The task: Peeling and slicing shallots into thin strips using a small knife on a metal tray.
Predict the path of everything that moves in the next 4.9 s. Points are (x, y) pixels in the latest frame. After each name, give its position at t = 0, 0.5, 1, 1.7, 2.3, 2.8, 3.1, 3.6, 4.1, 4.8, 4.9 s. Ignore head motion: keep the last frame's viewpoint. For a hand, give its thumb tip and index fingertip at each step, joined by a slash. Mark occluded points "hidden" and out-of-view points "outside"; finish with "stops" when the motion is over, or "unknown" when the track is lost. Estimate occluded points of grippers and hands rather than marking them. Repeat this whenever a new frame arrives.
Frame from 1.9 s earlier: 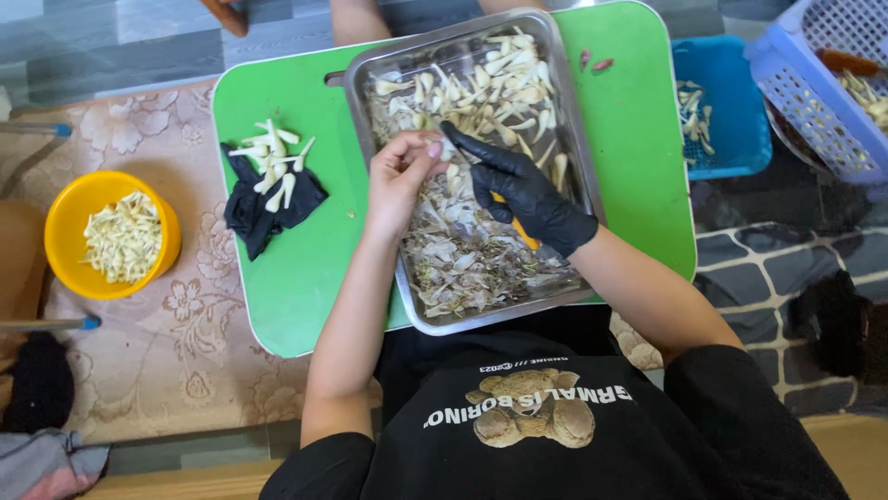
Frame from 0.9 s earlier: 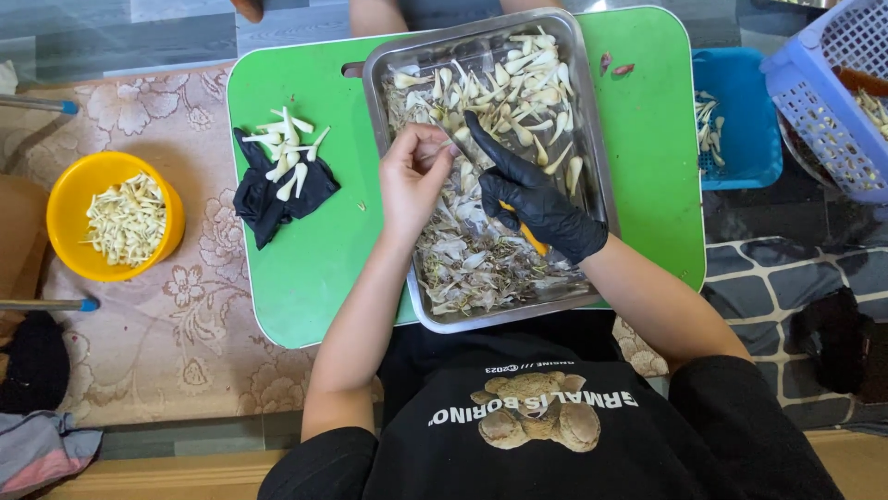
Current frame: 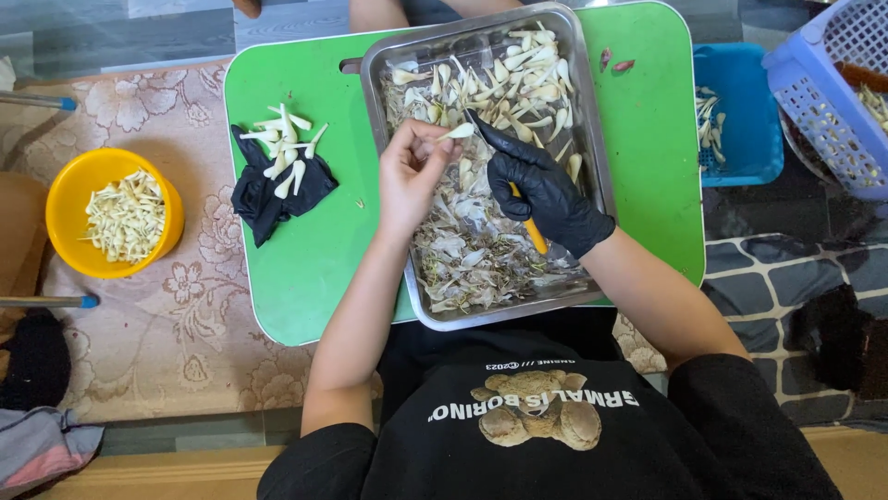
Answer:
left hand: (450, 141)/(449, 133) (440, 138)/(438, 125) (449, 143)/(442, 124) (449, 142)/(442, 130) (454, 146)/(446, 127) (456, 145)/(447, 132) (455, 146)/(445, 119) (455, 145)/(455, 121) (446, 135)/(454, 125) (465, 144)/(465, 125) (460, 139)/(462, 124)
right hand: (502, 162)/(485, 129) (483, 176)/(471, 127) (486, 173)/(468, 139) (492, 177)/(471, 141) (491, 175)/(472, 133) (489, 169)/(475, 141) (494, 164)/(479, 131) (495, 158)/(480, 126) (506, 151)/(496, 115) (495, 165)/(480, 123) (500, 156)/(486, 114)

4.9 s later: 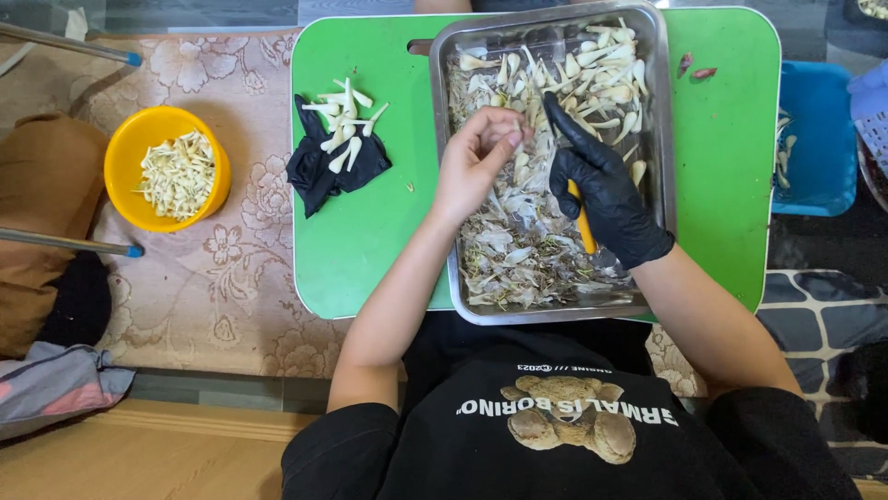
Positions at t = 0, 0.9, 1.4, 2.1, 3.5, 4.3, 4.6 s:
small knife with orange handle: (568, 176) (563, 181) (567, 174) (559, 148) (563, 143) (558, 149) (559, 151)
small white shallot bulb: (518, 128) (530, 130) (523, 124) (530, 145) (521, 142) (304, 100) (320, 107)
left hand: (522, 133)/(526, 118) (528, 144)/(529, 124) (532, 138)/(525, 114) (538, 161)/(533, 146) (528, 152)/(537, 146) (315, 99)/(318, 106) (330, 103)/(326, 98)
right hand: (562, 155)/(553, 109) (561, 164)/(548, 121) (560, 153)/(551, 109) (540, 174)/(556, 117) (548, 176)/(552, 102) (547, 178)/(542, 120) (546, 177)/(547, 130)

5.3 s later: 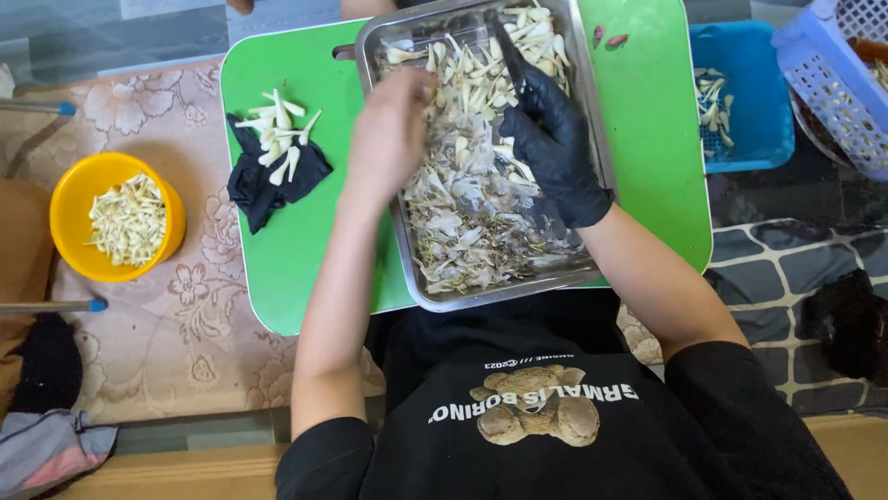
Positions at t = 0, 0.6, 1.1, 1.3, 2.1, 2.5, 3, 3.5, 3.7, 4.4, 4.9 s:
small knife with orange handle: (524, 92) (528, 90) (518, 104) (502, 123) (480, 148) (481, 151) (481, 148) (481, 151) (479, 152) (497, 164) (482, 164)
small white shallot bulb: hidden hidden (460, 117) (448, 114) (436, 125) (438, 128) (439, 128) (437, 129) (438, 130) (445, 131) (450, 128)
left hand: (412, 104)/(429, 82) (469, 101)/(462, 90) (450, 127)/(452, 117) (453, 126)/(440, 95) (453, 138)/(451, 124) (452, 139)/(450, 127) (454, 144)/(446, 143) (455, 141)/(451, 128) (454, 142)/(449, 132) (458, 135)/(445, 130) (457, 137)/(444, 123)
right hand: (510, 122)/(509, 59) (516, 120)/(515, 63) (506, 128)/(505, 69) (497, 141)/(483, 91) (475, 156)/(458, 107) (477, 160)/(459, 113) (481, 157)/(464, 115) (478, 160)/(461, 116) (478, 163)/(463, 119) (489, 151)/(468, 112) (475, 159)/(458, 105)

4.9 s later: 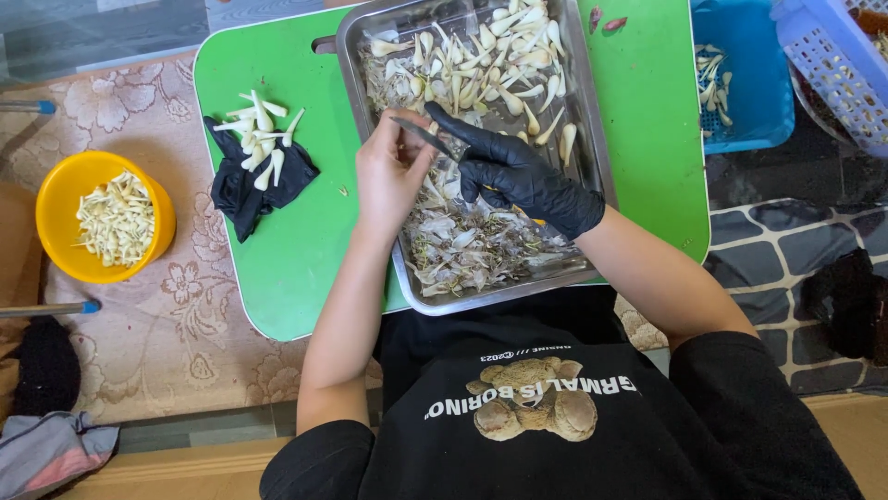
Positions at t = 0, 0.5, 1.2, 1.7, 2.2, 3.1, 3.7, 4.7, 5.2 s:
small knife with orange handle: (465, 165) (465, 153) (465, 148) (463, 146) (489, 149) (481, 171) (480, 170) (481, 125) (475, 143)
small white shallot bulb: (430, 129) (422, 128) (425, 124) (430, 128) (428, 124) (440, 138) (438, 136) (449, 139) (458, 149)
left hand: (438, 138)/(424, 124) (430, 132)/(428, 121) (433, 134)/(434, 124) (440, 139)/(437, 134) (440, 136)/(429, 111) (432, 135)/(439, 126) (433, 147)/(433, 130) (453, 158)/(453, 148) (465, 166)/(457, 161)
right hand: (456, 161)/(437, 105) (459, 157)/(438, 106) (464, 154)/(446, 111) (465, 154)/(455, 124) (479, 132)/(457, 88) (473, 157)/(455, 111) (472, 157)/(454, 112) (483, 155)/(477, 134) (479, 161)/(479, 155)

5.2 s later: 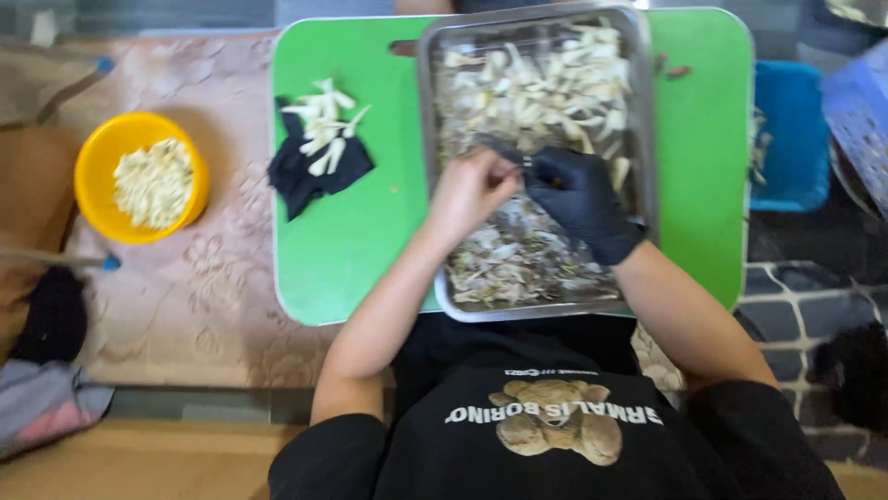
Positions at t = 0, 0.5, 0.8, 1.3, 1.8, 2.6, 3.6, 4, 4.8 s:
small knife with orange handle: (527, 162) (529, 163) (533, 157) (531, 168) (559, 133) (554, 136) (544, 147) (548, 148) (540, 196)
small white shallot bulb: (511, 167) (513, 169) (513, 161) (511, 171) (516, 164) (516, 146) (513, 159) (520, 160) (502, 148)
left hand: (515, 183)/(507, 177) (511, 180)/(507, 172) (506, 171)/(511, 161) (514, 180)/(510, 177) (495, 163)/(502, 155) (482, 133)/(459, 92) (522, 174)/(520, 150) (524, 179)/(522, 148) (505, 160)/(502, 127)
right hand: (528, 181)/(531, 175) (520, 174)/(530, 181) (524, 172)/(534, 178) (525, 174)/(536, 177) (545, 159)/(535, 145) (524, 164)/(532, 156) (525, 168)/(530, 165) (524, 168)/(532, 166) (525, 178)/(515, 119)

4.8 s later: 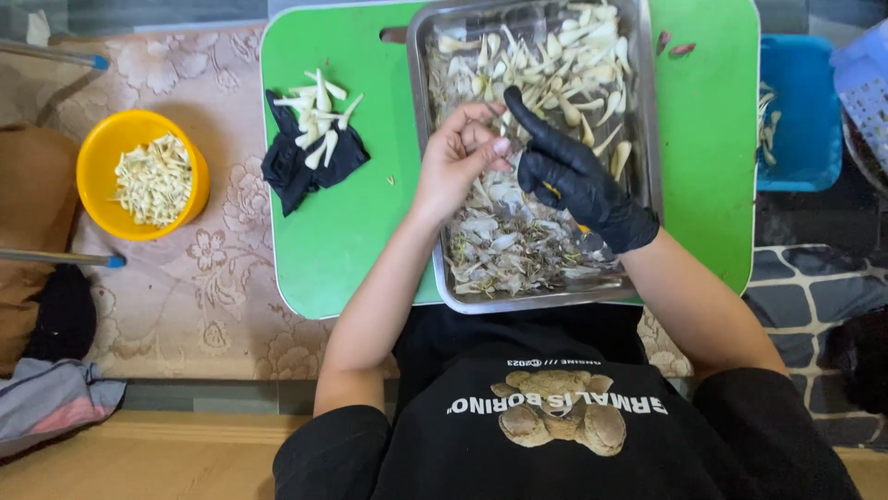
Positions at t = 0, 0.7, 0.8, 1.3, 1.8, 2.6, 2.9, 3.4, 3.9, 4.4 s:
small knife with orange handle: (541, 178) (540, 175) (540, 175) (538, 173) (536, 178) (557, 162) (522, 154) (532, 157) stops
small white shallot bulb: (501, 129) (498, 131) (493, 128) (495, 126) (493, 121) (494, 120) (487, 115) (488, 117) (492, 124) (491, 128)
left hand: (504, 142)/(501, 107) (505, 148)/(495, 123) (501, 142)/(492, 117) (497, 140)/(488, 115) (487, 137)/(486, 122) (490, 138)/(494, 117) (484, 135)/(483, 118) (488, 133)/(485, 111) (495, 140)/(490, 117) (481, 138)/(492, 130)
right hand: (526, 159)/(513, 98) (536, 158)/(519, 122) (535, 160)/(517, 118) (537, 161)/(522, 122) (528, 166)/(518, 113) (544, 140)/(532, 85) (520, 164)/(508, 114) (529, 154)/(519, 112) (524, 165)/(507, 120) (523, 159)/(512, 109)

